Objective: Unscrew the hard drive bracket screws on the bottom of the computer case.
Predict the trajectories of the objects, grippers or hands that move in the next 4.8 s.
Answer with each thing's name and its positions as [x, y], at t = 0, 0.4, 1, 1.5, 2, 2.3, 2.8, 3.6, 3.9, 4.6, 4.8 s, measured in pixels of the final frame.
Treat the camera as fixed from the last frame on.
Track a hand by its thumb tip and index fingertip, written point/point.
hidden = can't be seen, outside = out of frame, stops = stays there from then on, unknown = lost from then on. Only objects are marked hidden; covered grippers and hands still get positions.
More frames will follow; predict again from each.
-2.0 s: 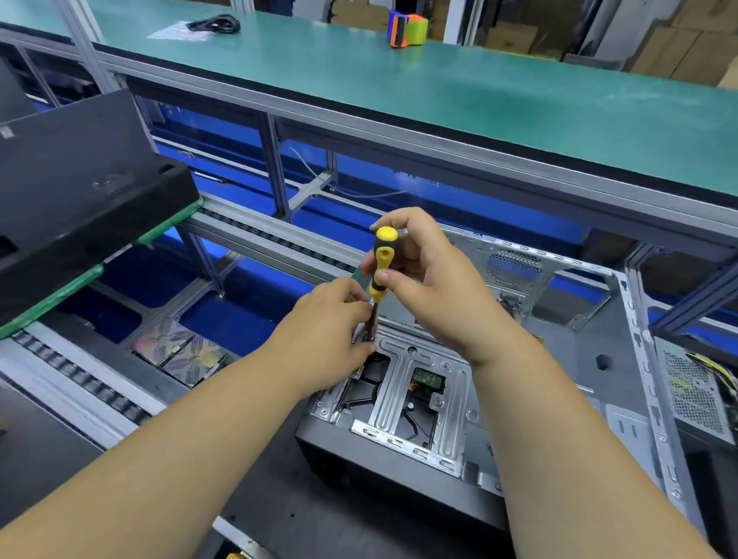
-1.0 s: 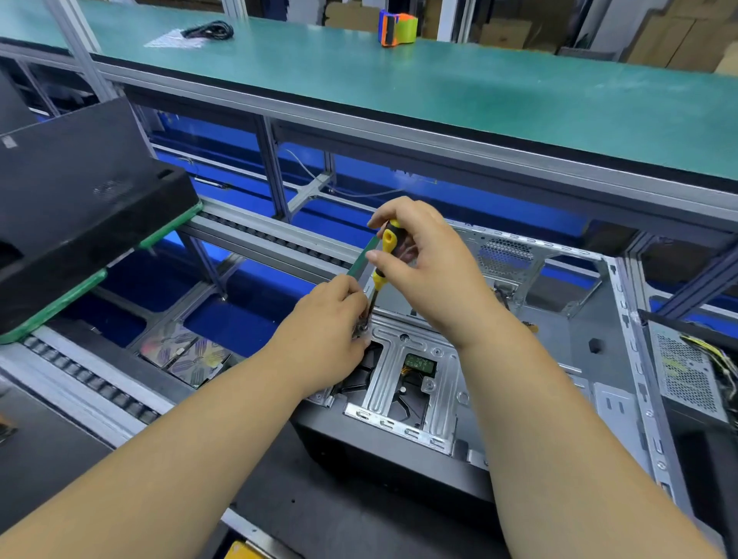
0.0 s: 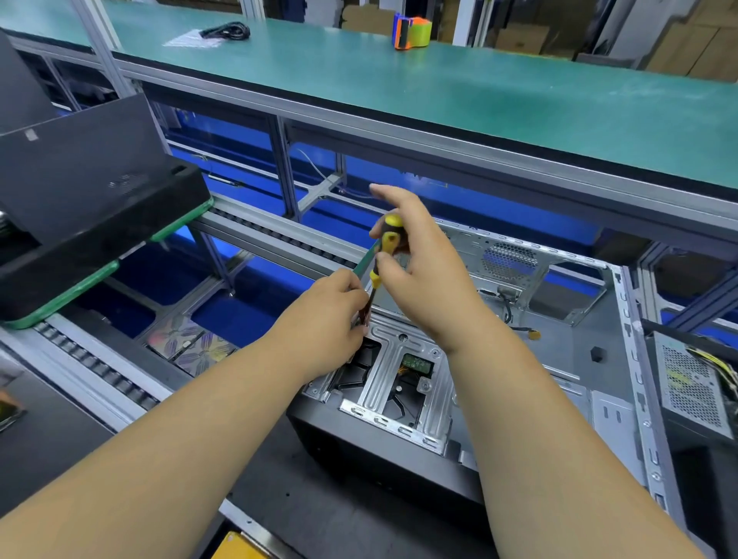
yellow and black screwdriver: [382, 260] [390, 248] [510, 267] outside outside outside [634, 384] [354, 312] [348, 311] [351, 296] [355, 295]
left hand: [369, 324]/[360, 314] [370, 308]/[365, 301] [443, 279]/[452, 289] [637, 409]/[653, 427] outside [674, 470]/[713, 486] [420, 383]/[429, 368] [353, 372]/[353, 333] [352, 372]/[352, 334] [363, 365]/[360, 329] [361, 365]/[359, 331]
right hand: [384, 255]/[367, 192] [382, 241]/[396, 186] [449, 279]/[457, 260] [717, 416]/[724, 422] outside outside [678, 320]/[613, 362] [374, 265]/[339, 305] [362, 263]/[333, 303] [363, 238]/[344, 268] [368, 239]/[345, 271]

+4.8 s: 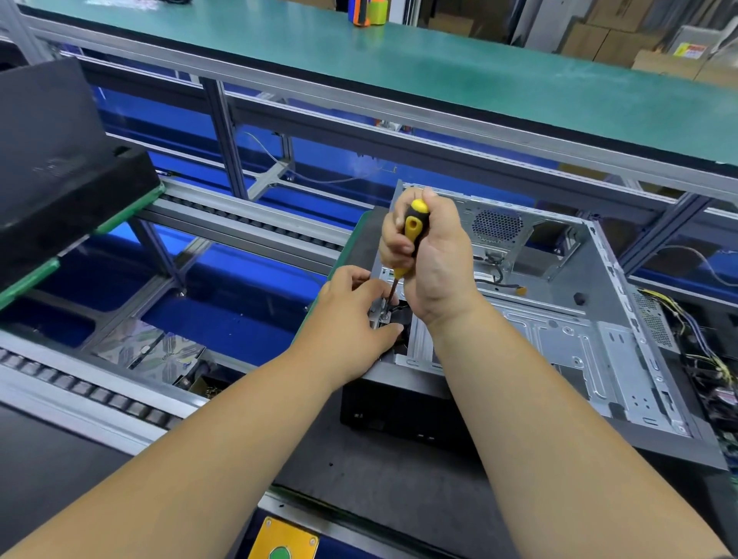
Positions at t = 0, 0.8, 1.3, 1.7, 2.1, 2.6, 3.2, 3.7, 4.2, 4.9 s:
left hand: [400, 324]/[391, 293] [399, 327]/[391, 306] [395, 321]/[387, 297] [396, 317]/[388, 293] [396, 319]/[389, 298] [394, 321]/[387, 308] [392, 321]/[386, 302] stops
right hand: [414, 194]/[400, 225] [407, 197]/[399, 225] [418, 175]/[384, 222] [413, 197]/[408, 215] [412, 192]/[404, 209] [394, 196]/[391, 220] [431, 174]/[399, 210] [425, 184]/[384, 210] [407, 192]/[404, 218] [427, 175]/[393, 210]

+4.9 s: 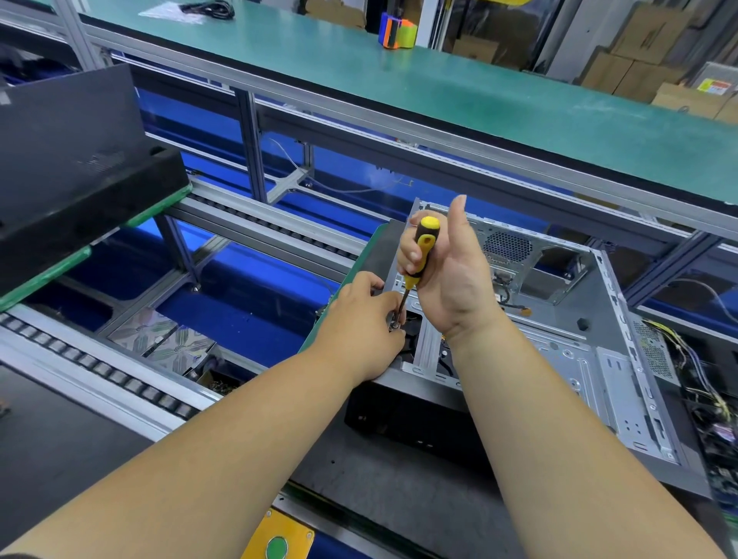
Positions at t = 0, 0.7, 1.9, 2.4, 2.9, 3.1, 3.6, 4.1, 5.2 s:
yellow and black screwdriver: [416, 265] [416, 266] [412, 266] [418, 268] [423, 266] [424, 267] [431, 269] [424, 269] [431, 268]
left hand: [402, 329]/[396, 311] [403, 330]/[398, 312] [403, 331]/[400, 314] [406, 328]/[400, 312] [400, 319]/[399, 296] [402, 319]/[397, 301] [406, 314]/[404, 295] [403, 329]/[399, 301] [402, 315]/[401, 297]
right hand: [445, 201]/[411, 229] [448, 204]/[402, 231] [428, 215]/[402, 234] [443, 204]/[419, 233] [441, 215]/[425, 236] [450, 213]/[416, 235] [456, 219]/[429, 234] [452, 211]/[409, 235] [459, 203]/[420, 229]

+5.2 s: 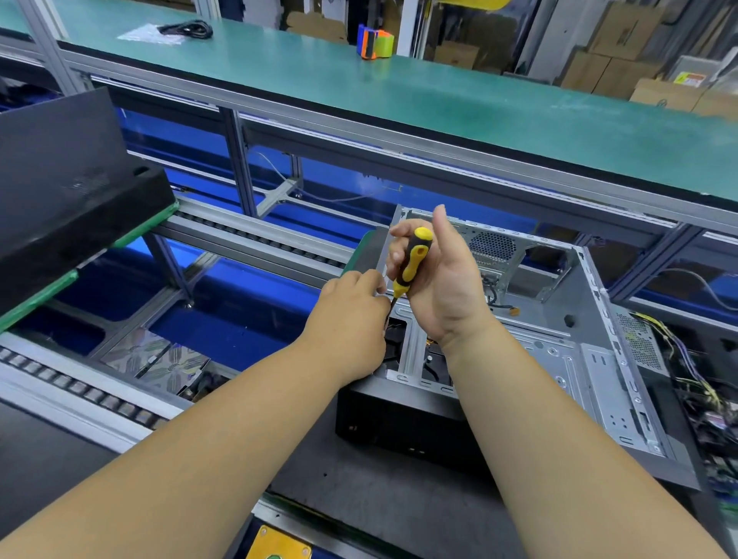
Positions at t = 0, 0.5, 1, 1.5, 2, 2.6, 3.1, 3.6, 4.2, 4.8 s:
yellow and black screwdriver: [407, 274] [397, 271] [399, 270] [398, 273] [406, 268] [536, 260] [708, 349] outside outside [647, 312]
left hand: [385, 322]/[384, 304] [388, 337]/[381, 310] [385, 334]/[382, 313] [384, 328]/[380, 312] [393, 324]/[386, 301] [444, 293]/[446, 300] [679, 332]/[666, 333] outside [733, 400]/outside [562, 326]/[568, 328]
right hand: [430, 210]/[394, 237] [412, 220]/[384, 234] [414, 222]/[388, 239] [413, 218]/[399, 242] [430, 220]/[396, 233] [519, 221]/[515, 211] [645, 347]/[659, 332] outside outside [626, 301]/[630, 277]

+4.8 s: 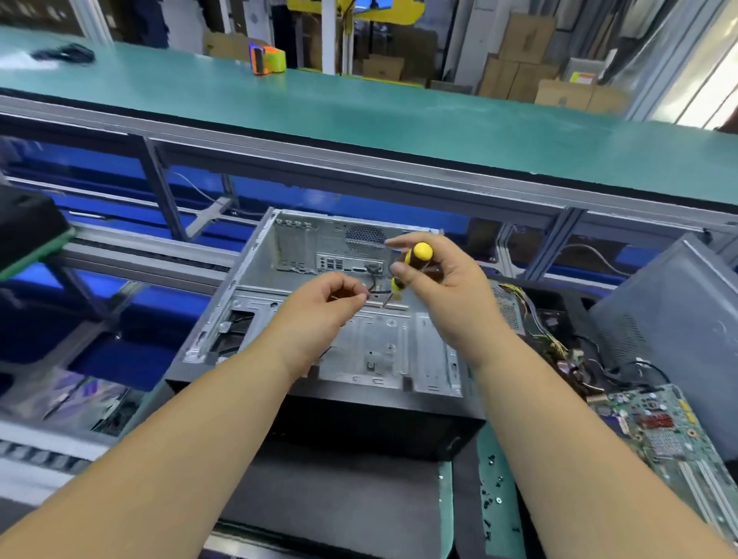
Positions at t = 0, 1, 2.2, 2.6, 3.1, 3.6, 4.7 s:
yellow and black screwdriver: [406, 272] [295, 276] [288, 274] [287, 276] [293, 277] [287, 276] [279, 272]
left hand: [363, 296]/[368, 297] [320, 280]/[307, 300] [316, 290]/[301, 304] [317, 289]/[299, 303] [324, 290]/[300, 308] [314, 290]/[297, 304] [313, 299]/[295, 309]
right hand: [391, 266]/[387, 244] [289, 261]/[284, 246] [292, 271]/[280, 247] [295, 271]/[272, 251] [300, 243]/[300, 244] [300, 238]/[287, 239] [290, 216]/[276, 246]

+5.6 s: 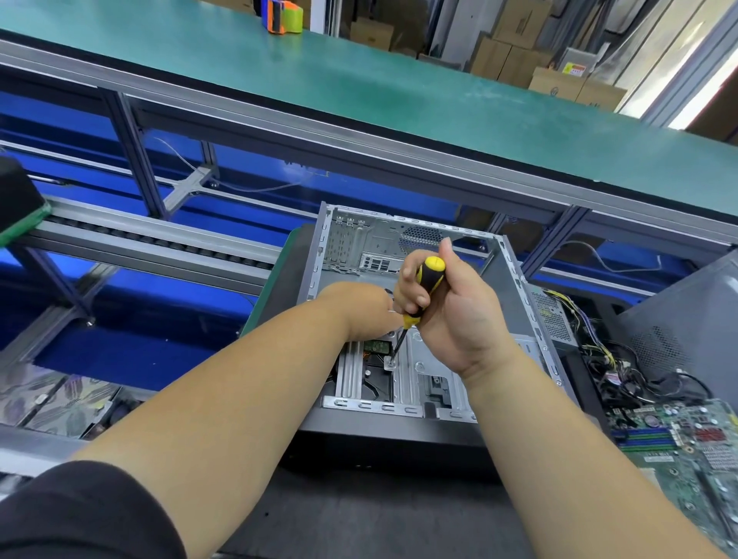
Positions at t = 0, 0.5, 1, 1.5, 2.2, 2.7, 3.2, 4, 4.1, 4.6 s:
right hand: [439, 239]/[404, 278] [432, 241]/[410, 269] [429, 248]/[417, 271] [461, 234]/[405, 270] [457, 237]/[405, 273] [439, 244]/[405, 275] [435, 255]/[424, 275] [441, 250]/[418, 278] [438, 245]/[413, 280] [468, 239]/[402, 281]

